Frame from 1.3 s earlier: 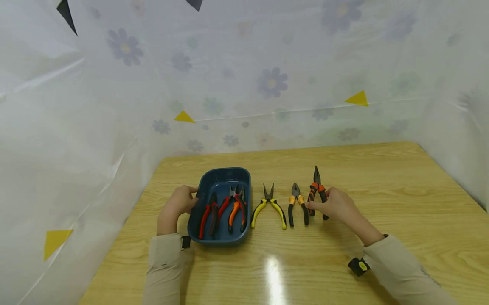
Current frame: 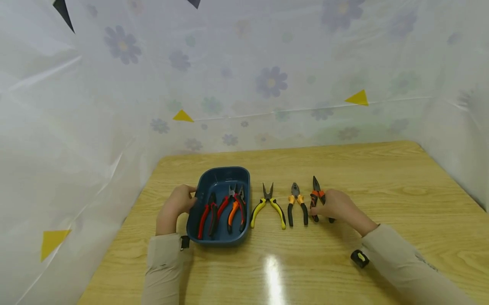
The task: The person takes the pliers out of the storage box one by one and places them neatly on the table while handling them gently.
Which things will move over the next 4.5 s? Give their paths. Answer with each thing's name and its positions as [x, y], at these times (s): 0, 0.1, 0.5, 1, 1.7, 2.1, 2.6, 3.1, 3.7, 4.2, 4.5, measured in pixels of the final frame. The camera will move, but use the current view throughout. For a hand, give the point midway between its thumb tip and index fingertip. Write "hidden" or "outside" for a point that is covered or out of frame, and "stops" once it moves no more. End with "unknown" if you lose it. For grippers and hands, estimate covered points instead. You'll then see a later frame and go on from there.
right hand: [319, 211] [319, 211] [319, 212] [318, 214] [317, 212] [316, 214] [317, 214] [317, 217] [317, 215] [300, 201] [279, 192]

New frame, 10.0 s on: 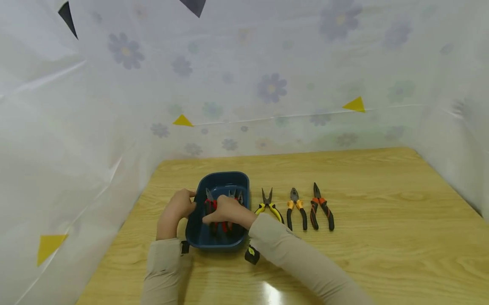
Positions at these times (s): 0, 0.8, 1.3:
red and black combination pliers: [212, 206] [219, 195] [236, 187]
right hand: [212, 222] [222, 207] [239, 198]

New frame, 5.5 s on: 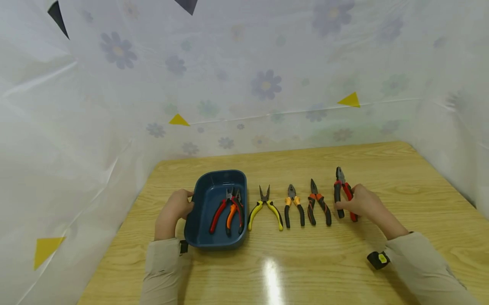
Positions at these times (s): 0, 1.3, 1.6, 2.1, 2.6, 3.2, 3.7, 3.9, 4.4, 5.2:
right hand: [346, 201] [344, 206] [344, 206] [343, 206] [344, 206] [344, 211] [334, 203] [321, 190] [286, 182] [240, 191]

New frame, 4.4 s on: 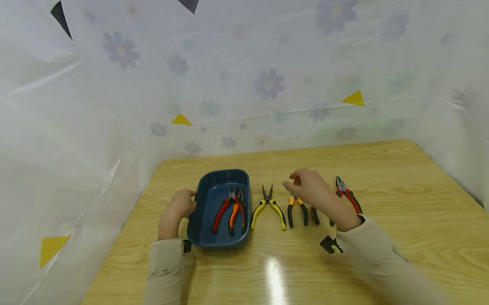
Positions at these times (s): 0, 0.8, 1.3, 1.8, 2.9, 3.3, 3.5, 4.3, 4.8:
right hand: [289, 181] [243, 191] [226, 209] [224, 219] [220, 213] [222, 214] [224, 216] [230, 208] [230, 211]

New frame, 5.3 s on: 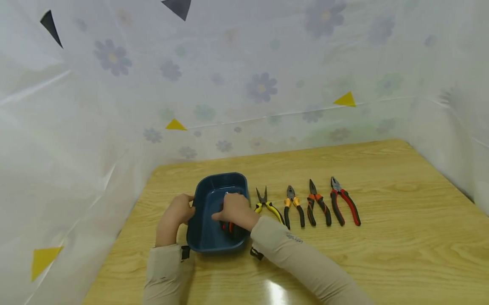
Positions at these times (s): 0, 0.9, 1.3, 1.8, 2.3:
red and black combination pliers: [228, 205] [219, 199] [230, 192] [244, 187] [262, 184]
right hand: [221, 218] [223, 212] [235, 208] [248, 204] [266, 200]

